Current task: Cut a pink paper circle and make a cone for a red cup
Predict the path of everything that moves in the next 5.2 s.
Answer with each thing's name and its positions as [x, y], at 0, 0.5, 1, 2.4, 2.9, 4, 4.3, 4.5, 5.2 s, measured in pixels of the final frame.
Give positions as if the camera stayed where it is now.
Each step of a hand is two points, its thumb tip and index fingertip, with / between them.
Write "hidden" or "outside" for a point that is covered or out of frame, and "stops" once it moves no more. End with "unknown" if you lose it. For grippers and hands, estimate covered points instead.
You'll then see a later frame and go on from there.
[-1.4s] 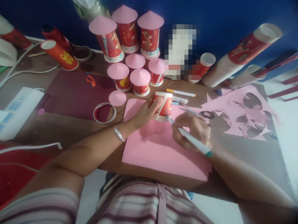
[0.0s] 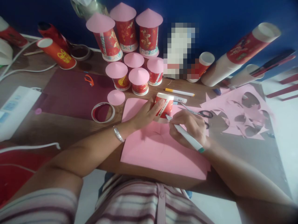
red paper cup: [163, 107] [165, 107] [164, 108] [158, 102] stops
white marker with green end: [185, 134] [184, 134] [184, 136] [185, 137] [183, 135] [179, 136] stops
left hand: [167, 98]/[165, 107] [167, 100]/[166, 105] [165, 100]/[165, 103] [154, 90]/[163, 92] [155, 92]/[162, 93] [154, 91]/[163, 96] [157, 93]/[163, 99] [159, 95]/[163, 99] [159, 96]/[162, 94]
right hand: [173, 121]/[172, 126] [172, 121]/[171, 126] [173, 124]/[171, 129] [171, 123]/[169, 126] [170, 122]/[168, 125] [166, 132]/[162, 128] [166, 134]/[161, 130] [166, 133]/[161, 131] [169, 124]/[167, 128]

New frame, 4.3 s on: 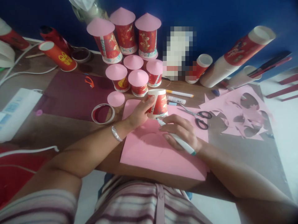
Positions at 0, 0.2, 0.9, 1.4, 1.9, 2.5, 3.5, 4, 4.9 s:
left hand: [156, 94]/[163, 101] [158, 96]/[162, 100] [158, 98]/[161, 95] [159, 98]/[161, 97] [160, 98]/[162, 97] [161, 98]/[162, 97] [158, 96]/[162, 95] stops
right hand: [164, 135]/[160, 131] [165, 133]/[160, 131] [168, 125]/[166, 129] [167, 124]/[167, 128] [167, 124]/[166, 129] [166, 127]/[164, 132] [169, 125]/[167, 128] [167, 126]/[166, 130] [168, 127]/[167, 132]

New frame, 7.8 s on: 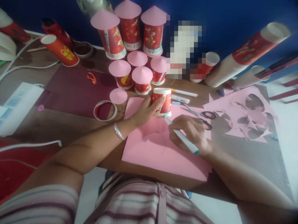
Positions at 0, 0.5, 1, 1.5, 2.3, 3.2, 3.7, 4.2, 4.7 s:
white marker with green end: [182, 137] [181, 136] [180, 136] [180, 137] [182, 138] [182, 139] [187, 114] [180, 122] [175, 126]
left hand: [165, 96]/[165, 96] [167, 97]/[165, 97] [169, 100]/[165, 100] [169, 100]/[167, 99] [167, 98]/[167, 99] [163, 94]/[163, 94] [157, 90]/[163, 89] [163, 96]/[167, 98] [168, 100]/[166, 97]
right hand: [175, 126]/[172, 133] [174, 125]/[171, 132] [172, 125]/[170, 130] [173, 126]/[171, 133] [175, 128]/[171, 134] [171, 131]/[167, 132] [172, 115]/[173, 111] [174, 117]/[168, 118] [171, 122]/[165, 122]

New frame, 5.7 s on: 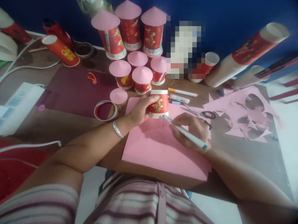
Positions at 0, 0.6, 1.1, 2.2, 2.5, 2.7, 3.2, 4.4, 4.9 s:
left hand: [160, 96]/[164, 96] [163, 96]/[165, 97] [164, 99]/[164, 100] [165, 99]/[163, 100] stops

